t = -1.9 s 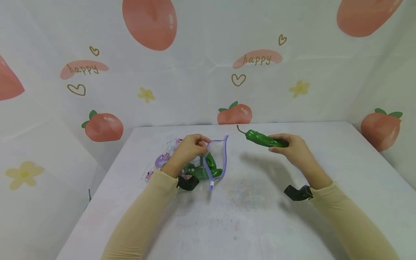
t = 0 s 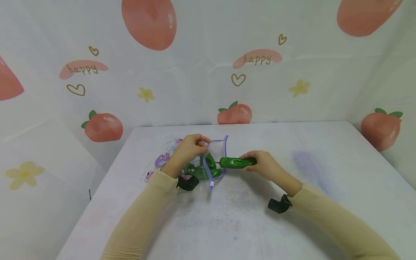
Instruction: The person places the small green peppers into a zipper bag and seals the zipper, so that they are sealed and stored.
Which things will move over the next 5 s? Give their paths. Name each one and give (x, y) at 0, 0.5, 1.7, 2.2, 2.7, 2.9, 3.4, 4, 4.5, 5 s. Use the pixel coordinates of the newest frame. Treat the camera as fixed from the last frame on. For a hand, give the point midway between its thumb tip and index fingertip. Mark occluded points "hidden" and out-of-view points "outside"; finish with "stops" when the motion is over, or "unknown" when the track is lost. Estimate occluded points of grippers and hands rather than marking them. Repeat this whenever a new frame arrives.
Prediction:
green pepper: (237, 163) (235, 165) (232, 164) (232, 164) (230, 164) (229, 165) (226, 166) (222, 166) (219, 167) (217, 167)
right hand: (241, 165) (239, 166) (237, 165) (238, 165) (238, 165) (237, 165) (234, 166) (229, 167) stops

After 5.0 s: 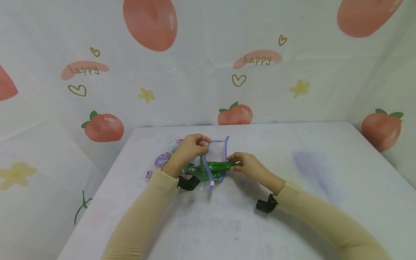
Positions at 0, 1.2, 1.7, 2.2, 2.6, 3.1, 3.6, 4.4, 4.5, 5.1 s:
green pepper: (218, 167) (208, 168) (205, 168) (203, 168) (203, 168) (204, 167) (204, 167) (204, 167) (204, 167) hidden
right hand: (228, 165) (220, 170) (217, 171) (214, 172) (214, 173) (215, 170) (218, 162) (219, 161) (219, 164) (213, 190)

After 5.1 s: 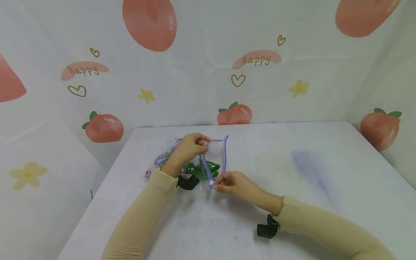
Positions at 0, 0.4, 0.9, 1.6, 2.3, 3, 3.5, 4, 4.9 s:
printed clear zipper bag: (190, 163) (191, 163) (190, 163) (187, 155) (187, 162) stops
left hand: (207, 146) (207, 146) (207, 147) (205, 172) (215, 202) (208, 188) (208, 187) (209, 189) (213, 190)
right hand: (212, 189) (210, 187) (209, 186) (211, 184) (210, 184) (211, 183) (210, 182) (210, 177) (216, 166)

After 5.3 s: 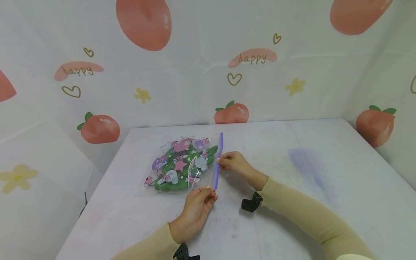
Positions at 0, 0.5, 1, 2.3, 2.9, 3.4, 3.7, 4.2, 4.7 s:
printed clear zipper bag: (186, 163) (187, 164) (191, 165) (195, 165) (195, 164) (199, 165) (210, 166) (221, 166) (229, 166)
left hand: (211, 189) (212, 192) (214, 194) (231, 209) (183, 172) (162, 162) stops
right hand: (216, 162) (221, 153) (226, 144) (230, 138) (229, 145) (234, 148) (242, 148) (254, 149) (261, 148)

